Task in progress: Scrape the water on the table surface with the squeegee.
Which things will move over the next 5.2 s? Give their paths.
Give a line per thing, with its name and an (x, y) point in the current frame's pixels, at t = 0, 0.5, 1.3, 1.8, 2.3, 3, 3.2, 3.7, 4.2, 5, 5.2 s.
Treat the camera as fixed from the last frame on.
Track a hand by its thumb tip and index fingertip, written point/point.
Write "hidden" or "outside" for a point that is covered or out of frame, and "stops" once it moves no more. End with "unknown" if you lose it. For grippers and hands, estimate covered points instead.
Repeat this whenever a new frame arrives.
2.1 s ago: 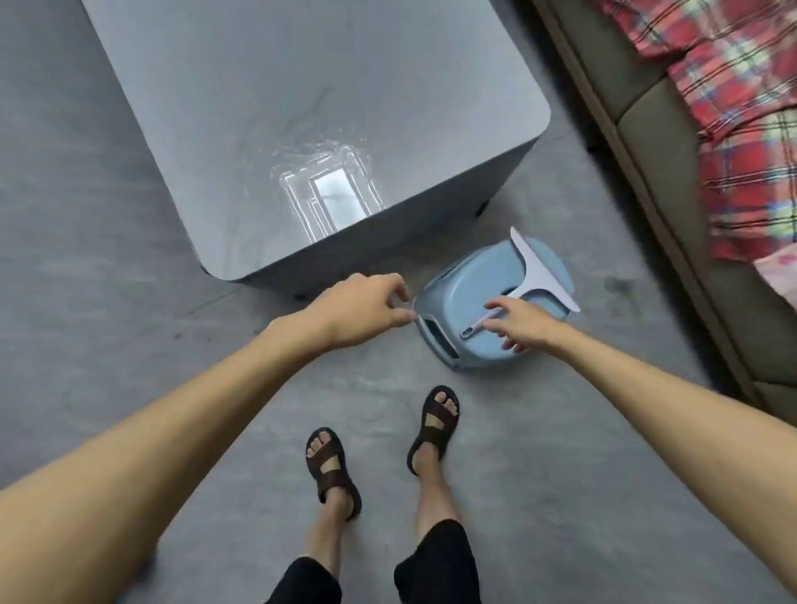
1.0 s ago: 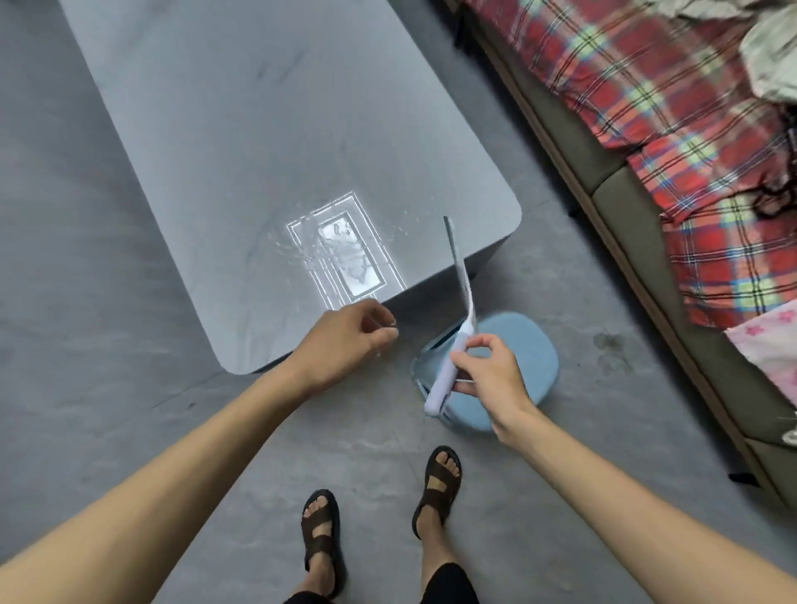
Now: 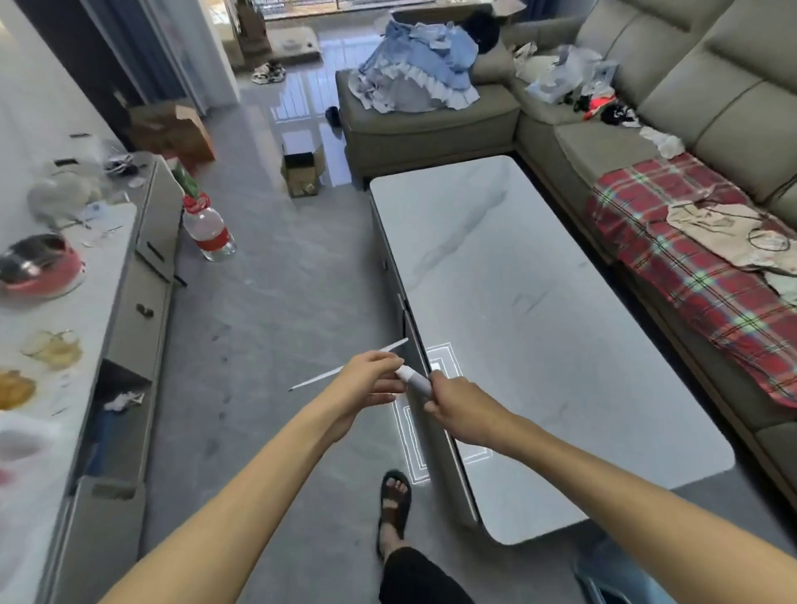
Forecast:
pale lavender squeegee: (396, 366) (398, 183) (449, 138) (486, 139) (510, 145) (491, 164) (501, 160) (499, 169) (521, 163) (495, 160) (496, 149)
left hand: (399, 354)/(403, 356) (355, 181)/(357, 184) (399, 104)/(398, 108) (427, 134)/(427, 138) (440, 166)/(445, 166) (443, 166)/(447, 169) (443, 166)/(447, 169) (442, 170)/(446, 172) (441, 171)/(445, 173) (439, 159)/(442, 157) (433, 151)/(437, 150)
right hand: (429, 390)/(434, 386) (415, 206)/(423, 214) (450, 138)/(451, 145) (482, 137)/(487, 138) (504, 149)/(509, 146) (488, 164)/(493, 160) (501, 156)/(506, 155) (490, 171)/(500, 167) (511, 164)/(520, 164) (489, 159)/(498, 158) (489, 153)/(497, 151)

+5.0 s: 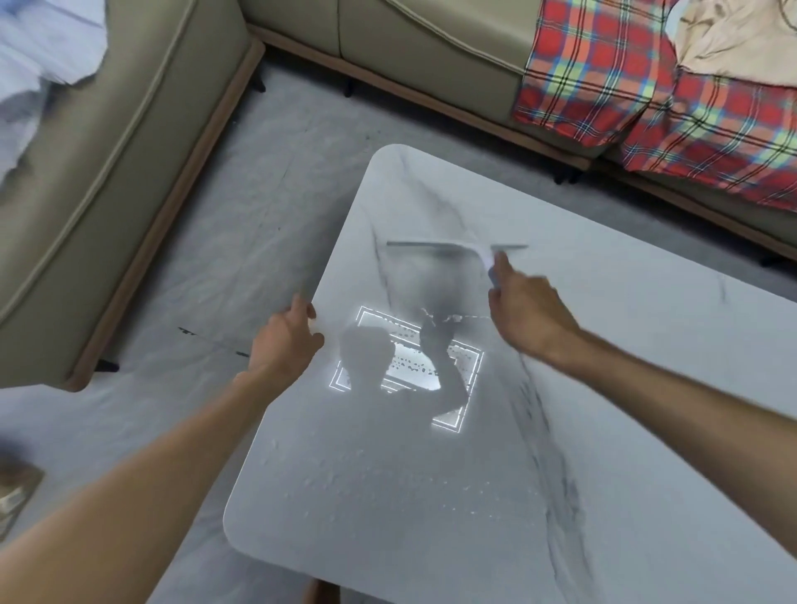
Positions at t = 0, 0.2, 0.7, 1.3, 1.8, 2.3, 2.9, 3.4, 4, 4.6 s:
pale lavender squeegee: (481, 250) (430, 200) (422, 352) (379, 359) (508, 389) (324, 412) (532, 362) (455, 414) (240, 545) (301, 566)
left hand: (312, 333)/(306, 317) (278, 335)/(287, 325) (280, 332)/(277, 368) (298, 389)/(297, 367) (346, 407)/(345, 395) (275, 365)/(288, 386) (379, 401)/(366, 381) (304, 406)/(307, 409) (222, 531)/(210, 490) (239, 538)/(227, 495)
right hand: (496, 283)/(491, 247) (445, 241)/(441, 207) (493, 405)/(451, 357) (452, 388)/(413, 353) (574, 440)/(549, 400) (385, 430)/(367, 413) (593, 408)/(575, 376) (510, 470)/(490, 435) (318, 544)/(288, 530) (364, 581)/(342, 556)

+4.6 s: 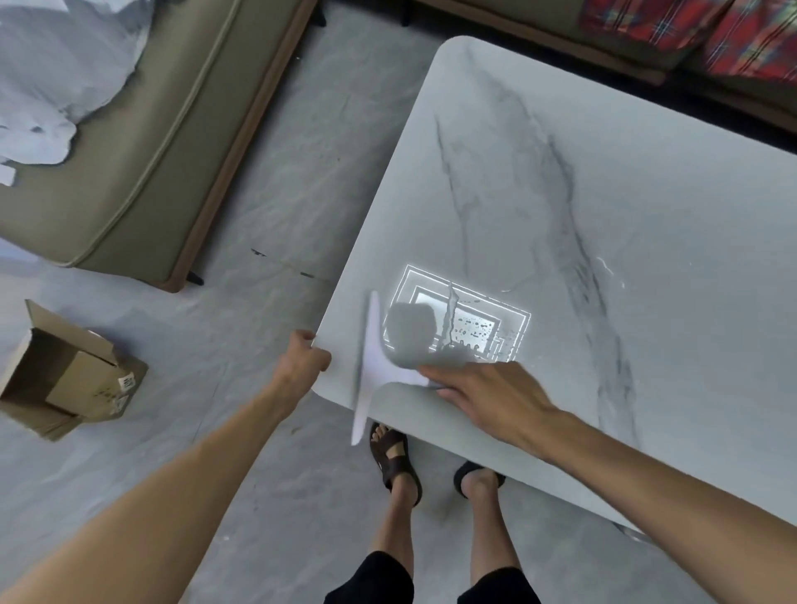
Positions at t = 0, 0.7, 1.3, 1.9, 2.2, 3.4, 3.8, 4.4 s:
pale lavender squeegee: (380, 370) (569, 359) (467, 413) (509, 381) (368, 357) (448, 250) (664, 260) (687, 98)
left hand: (324, 362)/(311, 337) (407, 367)/(398, 344) (382, 370)/(390, 371) (371, 331)/(350, 321) (316, 317)/(294, 306) (402, 253)/(395, 237) (513, 254)/(501, 236) (551, 249)/(537, 234)
right hand: (433, 386)/(414, 367) (646, 380)/(616, 357) (520, 405)/(506, 408) (574, 370)/(552, 368) (416, 331)/(393, 333) (505, 254)/(485, 249) (748, 280)/(719, 260) (717, 148)/(701, 115)

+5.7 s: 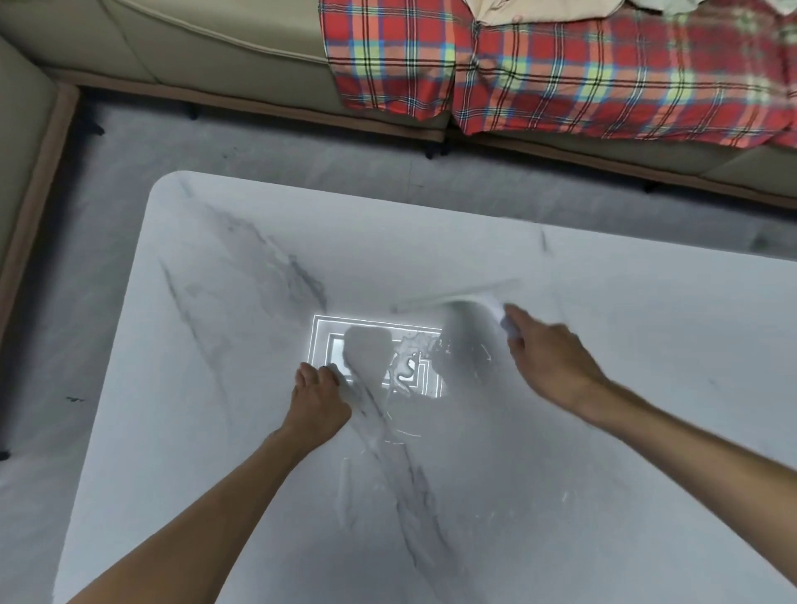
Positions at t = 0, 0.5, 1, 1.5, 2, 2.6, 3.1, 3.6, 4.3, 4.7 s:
pale lavender squeegee: (483, 298) (505, 288) (521, 232) (417, 351) (508, 454) outside (328, 546) (462, 556) outside outside
left hand: (332, 405)/(327, 382) (340, 406)/(329, 378) (346, 405)/(337, 375) (312, 452)/(315, 429) (304, 553)/(301, 520) (181, 576)/(180, 579) (254, 595)/(247, 580) (281, 582)/(278, 559) outside/(304, 600) outside/(364, 601)
right hand: (515, 331)/(505, 312) (521, 347)/(518, 311) (526, 269)/(526, 250) (465, 418)/(447, 372) (559, 526)/(540, 477) outside (404, 559)/(389, 540) (535, 601)/(512, 562) outside outside

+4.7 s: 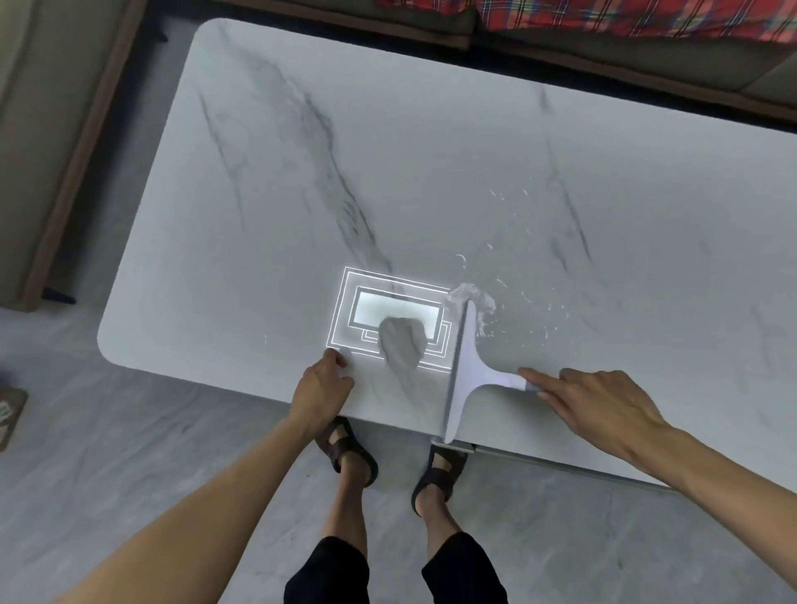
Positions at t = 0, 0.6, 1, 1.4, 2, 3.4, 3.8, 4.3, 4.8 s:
pale lavender squeegee: (474, 374) (226, 383) (333, 330) (363, 352) (161, 342) (623, 414) (523, 460) (653, 412) (489, 422)
left hand: (340, 379)/(338, 365) (205, 396)/(194, 385) (264, 382)/(263, 369) (254, 361)/(256, 353) (152, 380)/(145, 366) (464, 443)/(457, 422) (458, 436)/(453, 416) (491, 438)/(479, 417) (405, 389)/(396, 374)
right hand: (532, 389)/(511, 369) (279, 359)/(262, 358) (402, 334)/(383, 320) (409, 363)/(391, 349) (217, 323)/(209, 324) (702, 450)/(673, 422) (585, 456)/(558, 441) (727, 411)/(694, 397) (531, 390)/(503, 394)

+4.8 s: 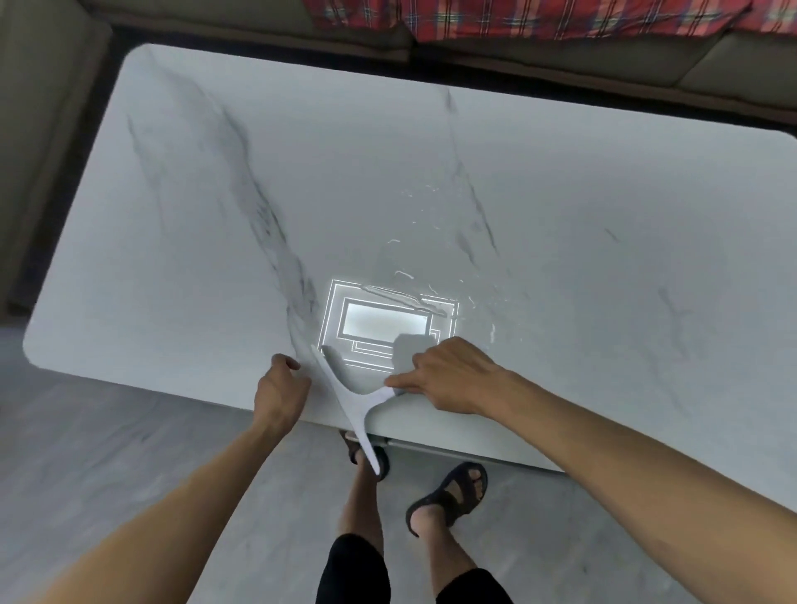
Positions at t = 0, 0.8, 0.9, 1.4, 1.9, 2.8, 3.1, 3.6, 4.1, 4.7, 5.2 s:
pale lavender squeegee: (360, 405) (406, 285) (452, 290) (442, 227) (422, 59) (475, 74) (492, 99) (484, 101) (407, 158) (414, 235) (341, 269)
left hand: (294, 378)/(290, 365) (308, 312)/(307, 308) (322, 314)/(319, 305) (314, 280)/(308, 269) (354, 247)/(347, 236) (357, 236)/(349, 227) (359, 236)/(353, 228) (350, 231)/(349, 229) (316, 279)/(322, 268) (304, 277)/(301, 279) (291, 292)/(288, 302)
right hand: (401, 372)/(379, 378) (475, 293)/(455, 281) (518, 298)/(499, 287) (506, 237)/(493, 233) (444, 85)/(438, 82) (510, 94)/(500, 81) (534, 137)/(520, 111) (502, 128)/(496, 111) (456, 196)/(435, 168) (470, 253)/(455, 236) (406, 271)/(388, 259)

